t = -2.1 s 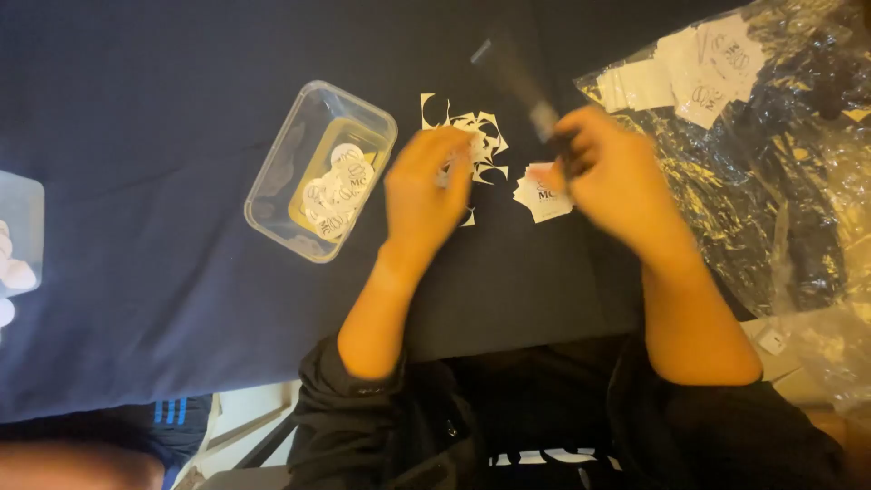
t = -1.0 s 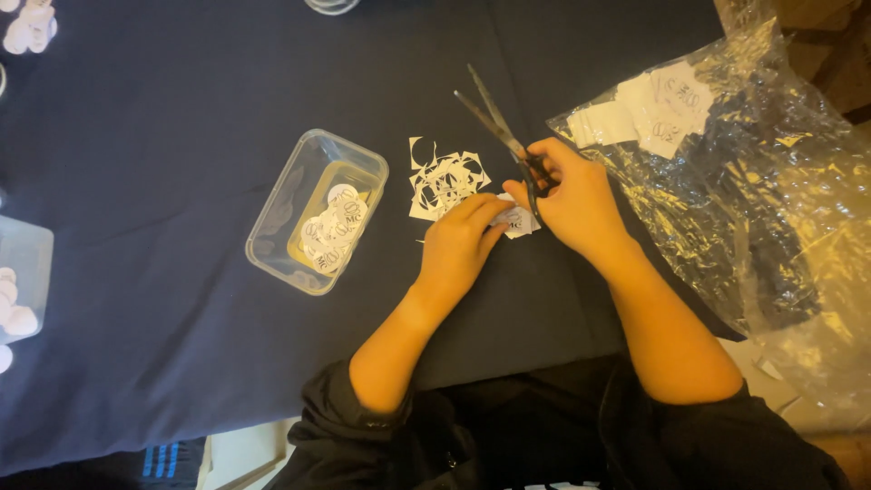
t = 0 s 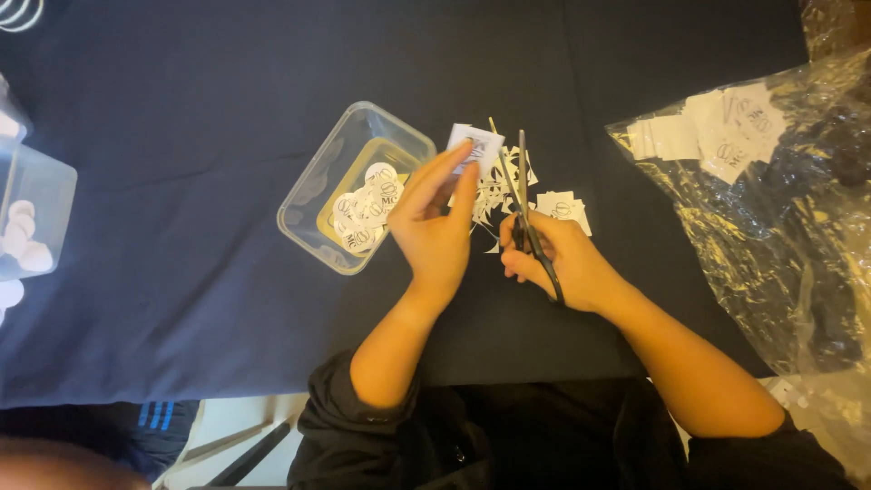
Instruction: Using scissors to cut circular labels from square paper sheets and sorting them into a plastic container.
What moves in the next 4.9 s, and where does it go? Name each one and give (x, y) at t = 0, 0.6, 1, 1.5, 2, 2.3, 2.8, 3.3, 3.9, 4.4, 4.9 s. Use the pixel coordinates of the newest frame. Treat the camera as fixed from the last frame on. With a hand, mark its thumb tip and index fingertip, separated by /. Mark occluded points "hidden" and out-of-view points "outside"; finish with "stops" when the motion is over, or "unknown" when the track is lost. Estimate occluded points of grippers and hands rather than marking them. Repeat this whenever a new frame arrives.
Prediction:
black-handled scissors: (524, 220) (538, 208) (541, 207) (539, 205) (539, 205) (540, 203) (540, 201) (540, 201) stops
square paper label with MC logo: (475, 148) (510, 176) (513, 179) (510, 178) (510, 177) (507, 174) (503, 173) (498, 170) (513, 171) (512, 172) (505, 169)
left hand: (476, 167)/(467, 148) (520, 196)/(500, 172) (522, 199)/(499, 173) (518, 195)/(498, 171) (519, 198)/(498, 172) (517, 196)/(498, 169) (512, 192)/(496, 165) (506, 190)/(493, 164) (514, 193)/(500, 161) (513, 193)/(499, 160) (505, 186)/(494, 157)
right hand: (499, 256)/(498, 242) (502, 247)/(512, 244) (503, 244)/(519, 252) (504, 242)/(516, 249) (503, 242)/(510, 245) (509, 241)/(515, 244) (514, 237)/(518, 242) (517, 242)/(525, 244) (514, 241)/(514, 239) (515, 238)/(515, 235) (520, 239)/(527, 240)

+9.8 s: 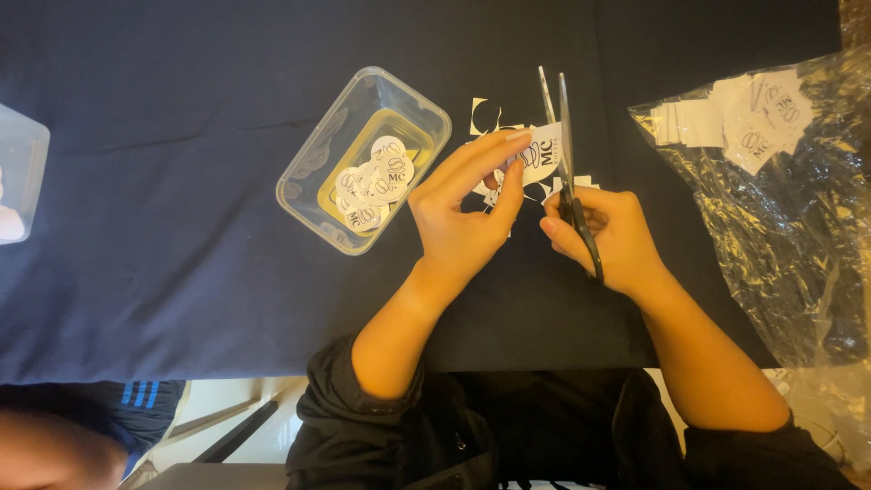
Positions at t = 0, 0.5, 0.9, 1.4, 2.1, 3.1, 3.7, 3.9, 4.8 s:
black-handled scissors: (568, 181) (566, 181) (565, 181) (563, 181) (566, 184) (566, 182) (567, 181) (566, 181) (565, 224)
square paper label with MC logo: (538, 152) (531, 152) (527, 152) (524, 150) (524, 158) (528, 152) (528, 151) (526, 149) (496, 131)
left hand: (519, 158)/(527, 136) (513, 156)/(523, 133) (508, 154)/(517, 128) (520, 155)/(516, 127) (522, 160)/(524, 131) (523, 157)/(516, 132) (524, 157)/(518, 128) (522, 155)/(516, 128) (482, 138)/(491, 128)
right hand: (541, 222)/(544, 223) (544, 223)/(551, 227) (542, 226)/(550, 229) (539, 225)/(547, 227) (544, 226)/(552, 226) (539, 224)/(543, 229) (542, 222)/(547, 223) (543, 223)/(551, 225) (583, 267)/(595, 235)

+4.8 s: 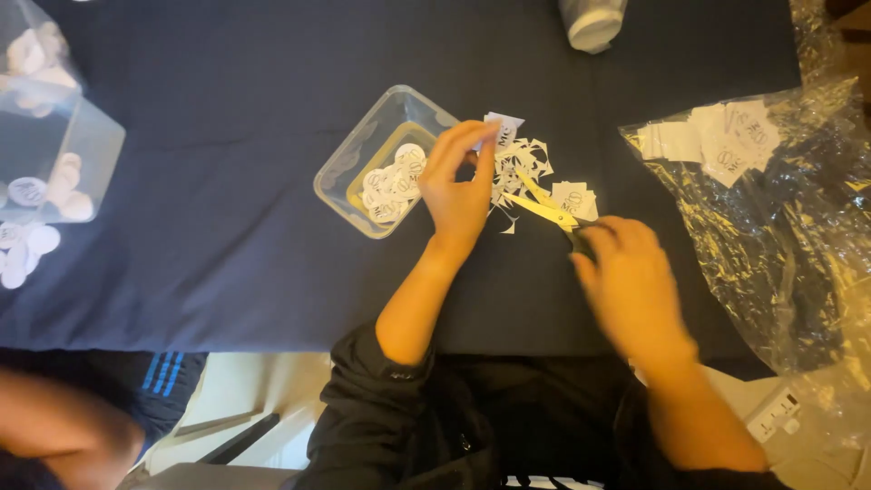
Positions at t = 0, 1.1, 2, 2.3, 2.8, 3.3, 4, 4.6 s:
black-handled scissors: (561, 219) (585, 240) (585, 240) (574, 231) (556, 228) (560, 217) (593, 179) (536, 199)
square paper label with MC logo: (502, 131) (442, 28) (512, 97) (537, 122) (485, 134) (471, 130) (451, 129) (477, 143)
left hand: (491, 137)/(498, 128) (419, 60)/(448, 41) unknown
right hand: (577, 259)/(587, 232) (384, 384)/(394, 372) (400, 410)/(412, 419) (571, 269)/(569, 240) (582, 263)/(581, 212) (586, 267)/(588, 229) (587, 259)/(563, 216) (517, 252)/(520, 260)

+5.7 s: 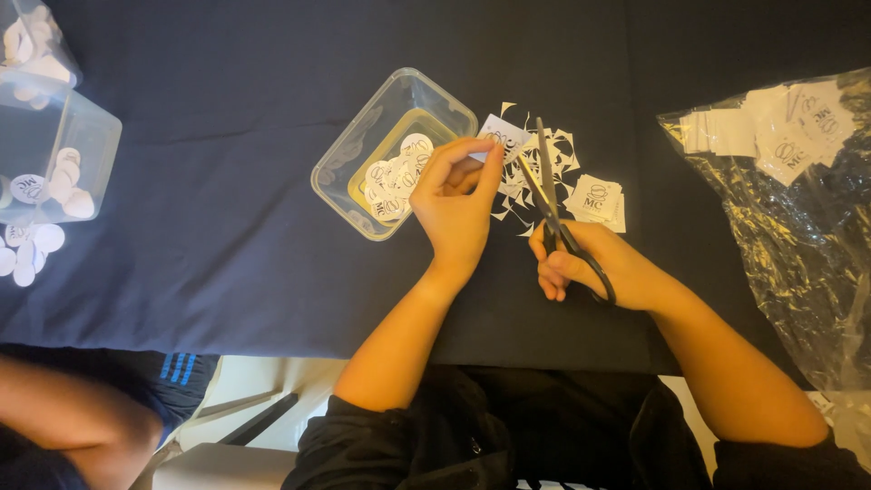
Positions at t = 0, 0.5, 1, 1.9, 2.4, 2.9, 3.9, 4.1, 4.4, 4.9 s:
black-handled scissors: (551, 218) (562, 207) (571, 195) stops
square paper label with MC logo: (501, 140) (525, 155) (543, 165) (539, 167) stops
left hand: (500, 148)/(488, 142) (524, 163)/(512, 151) (544, 179)/(534, 158) (539, 179)/(534, 161) (537, 178)/(532, 159) (531, 172)/(527, 152) (533, 175)/(532, 155) stops
right hand: (543, 253)/(541, 269) (540, 246)/(537, 247) (546, 239)/(549, 232) (553, 233)/(553, 236) (559, 233)/(563, 236) (563, 237)/(569, 238) (554, 238)/(555, 236) (553, 236)/(552, 233) (556, 236)/(558, 236) (560, 237)/(565, 238)

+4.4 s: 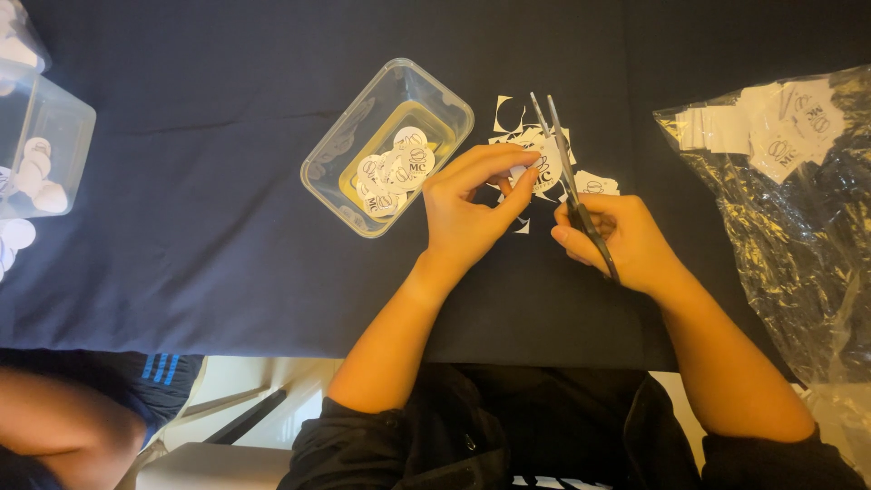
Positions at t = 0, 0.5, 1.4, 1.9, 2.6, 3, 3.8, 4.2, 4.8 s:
right hand: (554, 232)/(555, 232) (558, 234)/(562, 234) (551, 232)/(557, 233) (548, 232)/(554, 233) (544, 237)/(556, 239) (537, 237)/(551, 239) (546, 232)/(559, 236) (547, 232)/(561, 237) (556, 235)/(569, 238)

